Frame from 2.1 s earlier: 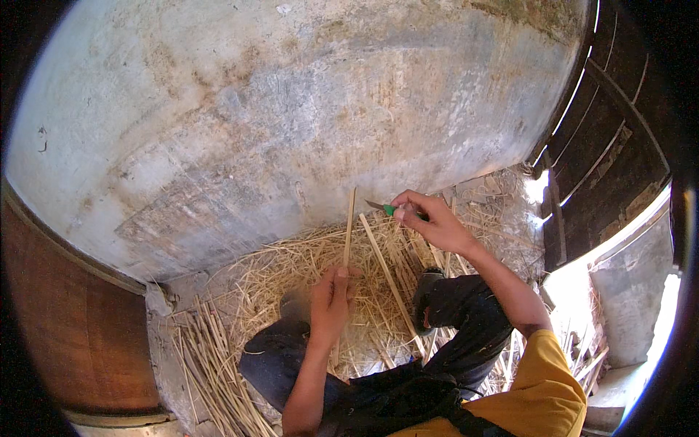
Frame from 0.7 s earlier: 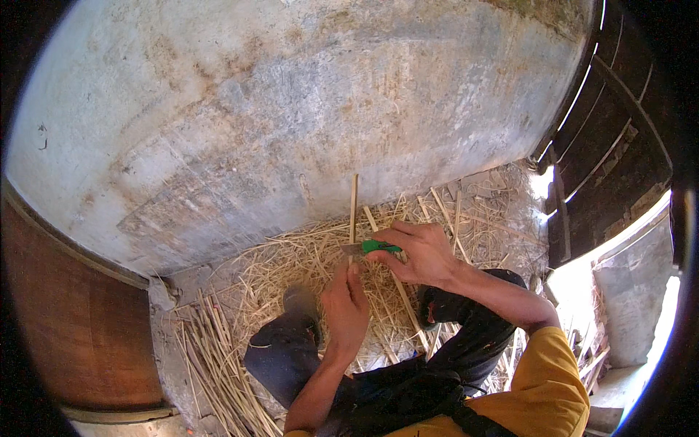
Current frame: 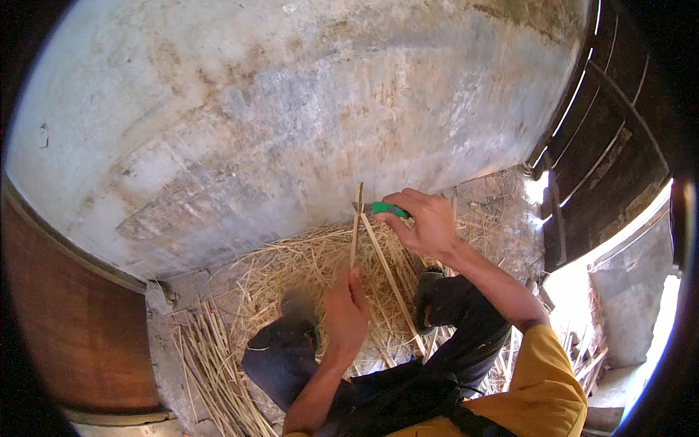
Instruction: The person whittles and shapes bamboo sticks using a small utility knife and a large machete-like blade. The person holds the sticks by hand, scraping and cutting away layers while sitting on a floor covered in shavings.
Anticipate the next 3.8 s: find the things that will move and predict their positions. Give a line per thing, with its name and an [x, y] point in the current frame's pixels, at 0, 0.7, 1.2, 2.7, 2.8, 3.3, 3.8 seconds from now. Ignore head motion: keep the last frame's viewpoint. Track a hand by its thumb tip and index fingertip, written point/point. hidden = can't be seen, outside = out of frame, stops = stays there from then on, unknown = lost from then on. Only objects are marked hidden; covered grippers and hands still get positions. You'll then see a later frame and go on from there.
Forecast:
thin bamboo stick: [354, 246] [377, 247] [375, 252] [360, 238] [359, 238] [374, 249] [359, 242]
green utility knife: [388, 209] [413, 192] [413, 200] [383, 251] [382, 253] [416, 180] [393, 231]
left hand: [357, 272]/[356, 274] [367, 270]/[381, 274] [375, 276]/[370, 257] [360, 270]/[362, 264] [359, 270]/[360, 266] [372, 280]/[372, 278] [361, 273]/[364, 271]
right hand: [384, 215]/[389, 203] [392, 195]/[384, 187] [386, 215]/[385, 209] [378, 265]/[380, 246] [376, 265]/[378, 247] [411, 183]/[418, 184] [391, 239]/[393, 225]

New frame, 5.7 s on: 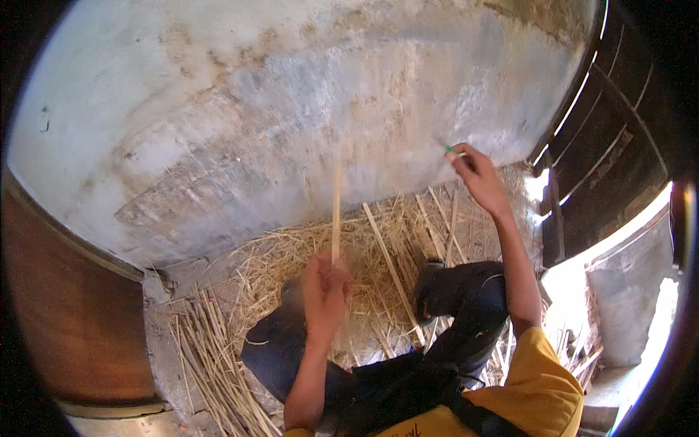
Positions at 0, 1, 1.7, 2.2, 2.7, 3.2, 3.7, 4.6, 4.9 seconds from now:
thin bamboo stick: [335, 235] [357, 243] [404, 254] [401, 278] [384, 288] [375, 287] [366, 284] stops
green utility knife: [454, 153] [465, 326] stops
long steel machete: hidden [488, 315] [507, 296] [346, 303] [316, 305] [314, 292] [305, 285] [290, 315] [290, 321]
left hand: [342, 264]/[344, 261] [360, 253]/[369, 256] [398, 292]/[403, 303] [395, 323]/[397, 321] [382, 338]/[383, 338] [376, 339]/[376, 341] [369, 333]/[370, 339] stops
right hand: [452, 152]/[455, 158] [478, 337]/[486, 340] [495, 317]/[493, 323] [439, 312]/[443, 295] [414, 312]/[410, 290] [411, 303]/[406, 282] [398, 297]/[400, 285] [388, 306]/[382, 287] [386, 310]/[379, 290]

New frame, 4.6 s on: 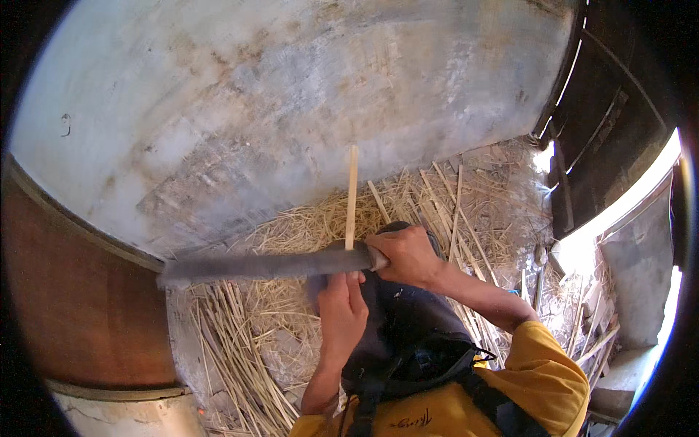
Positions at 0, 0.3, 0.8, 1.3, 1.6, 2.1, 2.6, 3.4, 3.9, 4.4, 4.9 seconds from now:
thin bamboo stick: [351, 226] [352, 230] [344, 242] [340, 282] [356, 282] [345, 265] [340, 255] [343, 267] [346, 274] [300, 271] [275, 280]
long steel machete: [289, 265] [289, 272] [293, 232] [379, 124] [367, 134] [369, 137] [290, 262] [292, 235] [297, 210] [376, 111] [386, 157]
left hand: [354, 270]/[356, 278] [357, 273]/[357, 280] [350, 275]/[354, 282] [334, 308]/[347, 320] [350, 307]/[361, 322] [352, 301]/[364, 306] [341, 291]/[349, 297] [347, 290]/[355, 306] [347, 294]/[355, 310] [317, 300]/[329, 304] [293, 278]/[301, 269]
right hand: [381, 257]/[373, 239] [379, 262]/[370, 241] [377, 248]/[373, 230] [394, 198]/[395, 207] [363, 237]/[359, 238] [366, 232]/[371, 234] [381, 273]/[377, 248] [378, 262]/[378, 244] [379, 234]/[381, 221] [392, 188]/[391, 194] [386, 248]/[375, 241]

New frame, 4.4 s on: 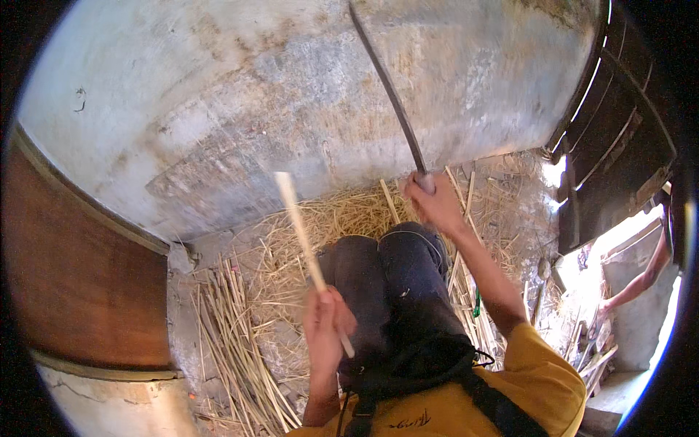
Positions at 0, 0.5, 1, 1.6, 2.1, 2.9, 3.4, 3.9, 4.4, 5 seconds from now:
thin bamboo stick: [310, 262] [285, 269] [307, 277] [370, 262] [363, 238] [371, 230] [354, 213] [367, 210] [361, 211] [351, 218]
long steel machete: [398, 109] [405, 156] [435, 143] [444, 113] [320, 223] [356, 196] [326, 180] [312, 298] [306, 299] [305, 302]
left hand: [324, 293]/[337, 298] [304, 269]/[312, 261] [325, 275]/[323, 254] [322, 314]/[308, 293] [353, 291]/[358, 304] [368, 285]/[371, 285] [362, 282]/[361, 299] [389, 292]/[382, 300] [383, 299]/[373, 296] [379, 301]/[367, 303]
right hand: [407, 188]/[406, 194] [398, 246]/[387, 238] [411, 227]/[414, 231] [432, 195]/[445, 199] [414, 253]/[421, 241] [377, 248]/[387, 242] [387, 249]/[398, 243] [400, 280]/[392, 264] [393, 280]/[387, 264] [385, 281]/[379, 265]

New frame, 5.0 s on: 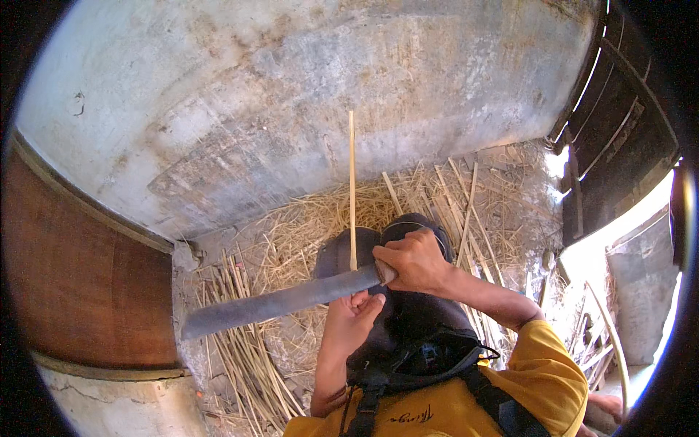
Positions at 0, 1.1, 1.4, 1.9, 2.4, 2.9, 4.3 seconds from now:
thin bamboo stick: [353, 210] [368, 223] [370, 231] [305, 236] [354, 211] [394, 200] [384, 192]
green utility knife: [483, 292] [483, 292] [483, 292] [483, 292] [483, 292] [488, 275] [401, 214]
long steel machete: [308, 295] [325, 216] [325, 192] [449, 132] [506, 263] [497, 266] [497, 266]
left hand: [383, 293]/[370, 295] [365, 294]/[366, 305] [366, 305]/[370, 316] [324, 306]/[335, 313] [356, 287]/[365, 304] [389, 279]/[399, 295] [376, 284]/[386, 293]
right hand: [388, 272]/[381, 256] [409, 224]/[408, 214] [410, 212]/[406, 198] [460, 180]/[468, 182] [499, 293]/[506, 299] [477, 288]/[482, 286] [408, 225]/[397, 208]

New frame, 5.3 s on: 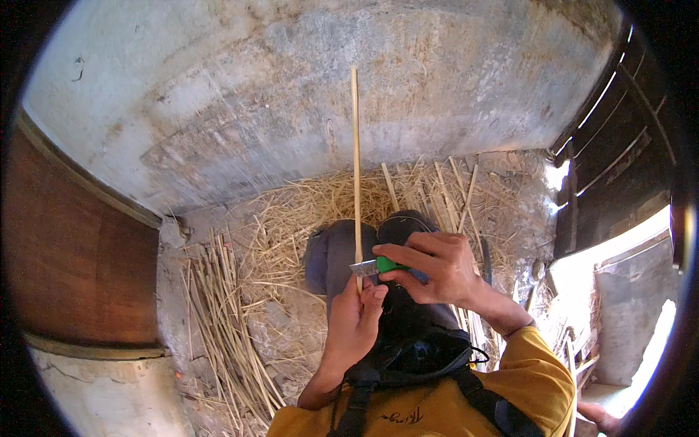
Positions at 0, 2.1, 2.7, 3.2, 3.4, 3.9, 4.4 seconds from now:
thin bamboo stick: [357, 186] [359, 188] [349, 203] [401, 206] [398, 216] [406, 210] [385, 168]
green utility knife: [388, 264] [386, 258] [431, 200] [440, 201] [446, 196] [453, 198] [423, 229]
left hand: [382, 286]/[376, 290] [366, 282]/[364, 275] [356, 286]/[360, 287] [368, 303]/[358, 275] [381, 313]/[352, 265] [338, 273]/[337, 249] [366, 271]/[378, 281]
right hand: [388, 278]/[382, 252] [377, 271]/[377, 245] [401, 204]/[395, 193] [398, 207]/[393, 201] [405, 199]/[399, 194] [407, 200]/[402, 196] [402, 239]/[401, 218]

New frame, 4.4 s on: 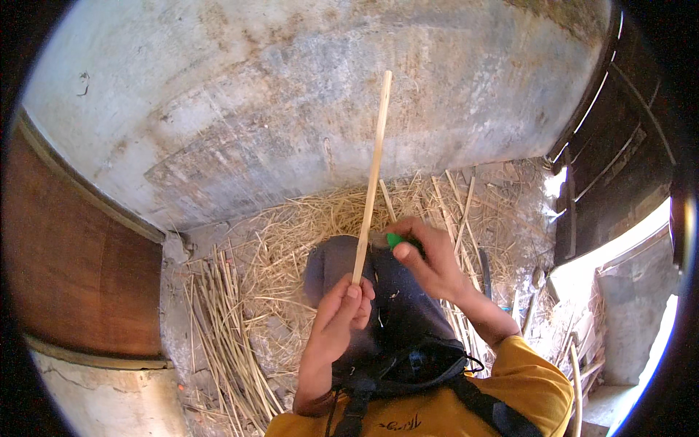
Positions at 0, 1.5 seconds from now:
thin bamboo stick: [372, 186] [341, 214]
green utility knife: [398, 241] [429, 178]
left hand: [356, 283]/[369, 293] [344, 289]/[360, 304]
right hand: [389, 252]/[389, 233] [424, 180]/[419, 180]

